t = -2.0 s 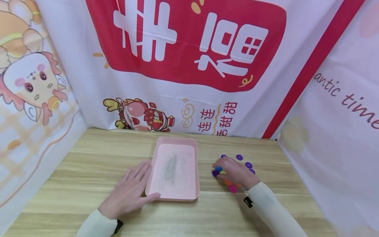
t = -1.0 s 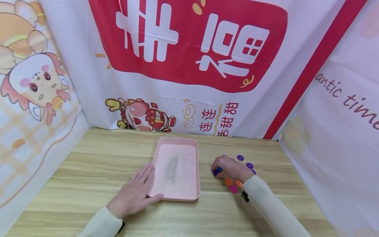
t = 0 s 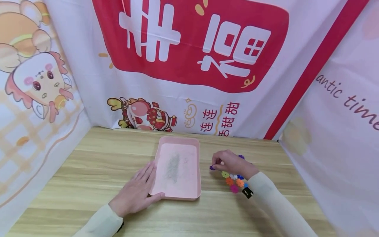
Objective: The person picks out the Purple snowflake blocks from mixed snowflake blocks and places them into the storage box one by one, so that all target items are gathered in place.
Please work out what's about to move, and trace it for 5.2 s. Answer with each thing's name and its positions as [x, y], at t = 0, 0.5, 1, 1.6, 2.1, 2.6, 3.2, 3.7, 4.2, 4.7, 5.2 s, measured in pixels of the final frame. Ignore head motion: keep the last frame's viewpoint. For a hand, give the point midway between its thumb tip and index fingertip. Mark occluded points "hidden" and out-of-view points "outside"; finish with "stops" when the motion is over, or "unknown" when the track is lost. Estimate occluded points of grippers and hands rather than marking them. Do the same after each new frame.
purple snowflake block: [213, 168] [198, 164] [178, 165] [165, 175] [163, 184] stops
right hand: [210, 167] [196, 163] [177, 162] [164, 171] [161, 180] [160, 181] [172, 168] [189, 154] [210, 148] [220, 151] [221, 156]

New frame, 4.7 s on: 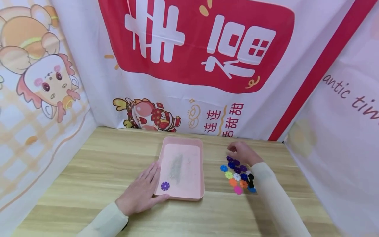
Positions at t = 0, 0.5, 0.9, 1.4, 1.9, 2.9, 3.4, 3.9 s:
purple snowflake block: [230, 159] [230, 158] [230, 157] [230, 158] [224, 155] [195, 157] [178, 160] [171, 169]
right hand: [224, 152] [225, 157] [225, 157] [226, 157] [222, 153] [193, 155] [175, 157] [168, 165]

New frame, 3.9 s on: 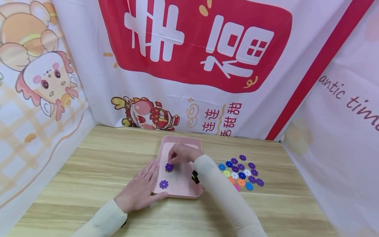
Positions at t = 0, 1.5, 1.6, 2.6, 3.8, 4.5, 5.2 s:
purple snowflake block: [169, 167] [165, 174] stops
purple snowflake block: [234, 161] [234, 161] [234, 161] [234, 161] [234, 160] [228, 151] [201, 145]
right hand: [166, 163] [178, 160] [185, 157] [229, 155] [229, 159] [224, 150] [199, 145]

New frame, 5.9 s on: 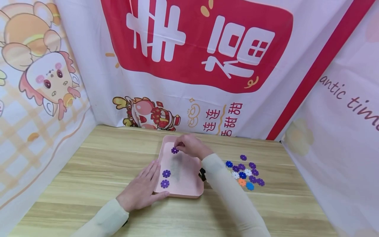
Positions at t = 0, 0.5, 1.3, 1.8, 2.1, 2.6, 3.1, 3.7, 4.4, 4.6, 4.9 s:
purple snowflake block: [175, 150] [168, 157] [168, 164] stops
right hand: [173, 149] [167, 155] [166, 161] [169, 158] [180, 152] [211, 148] [230, 157] [237, 167] [236, 166] [235, 164] [234, 163]

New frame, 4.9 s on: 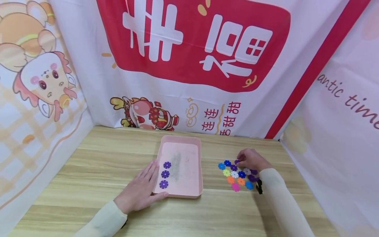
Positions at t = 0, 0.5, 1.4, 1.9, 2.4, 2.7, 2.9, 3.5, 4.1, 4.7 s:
purple snowflake block: [238, 162] [238, 162] [238, 159] [226, 150] [199, 144] [183, 145] [175, 149] [170, 156] stops
right hand: [233, 162] [234, 163] [235, 157] [223, 147] [196, 142] [180, 144] [173, 147] [167, 154] [166, 154] [171, 152]

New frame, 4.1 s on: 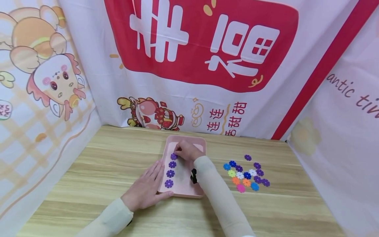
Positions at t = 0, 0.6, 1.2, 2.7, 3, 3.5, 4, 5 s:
purple snowflake block: hidden hidden hidden [239, 168] [239, 167] [239, 166] [237, 158] [194, 143]
right hand: [171, 154] [176, 152] [203, 145] [235, 167] [235, 168] [235, 167] [233, 156] [190, 142]

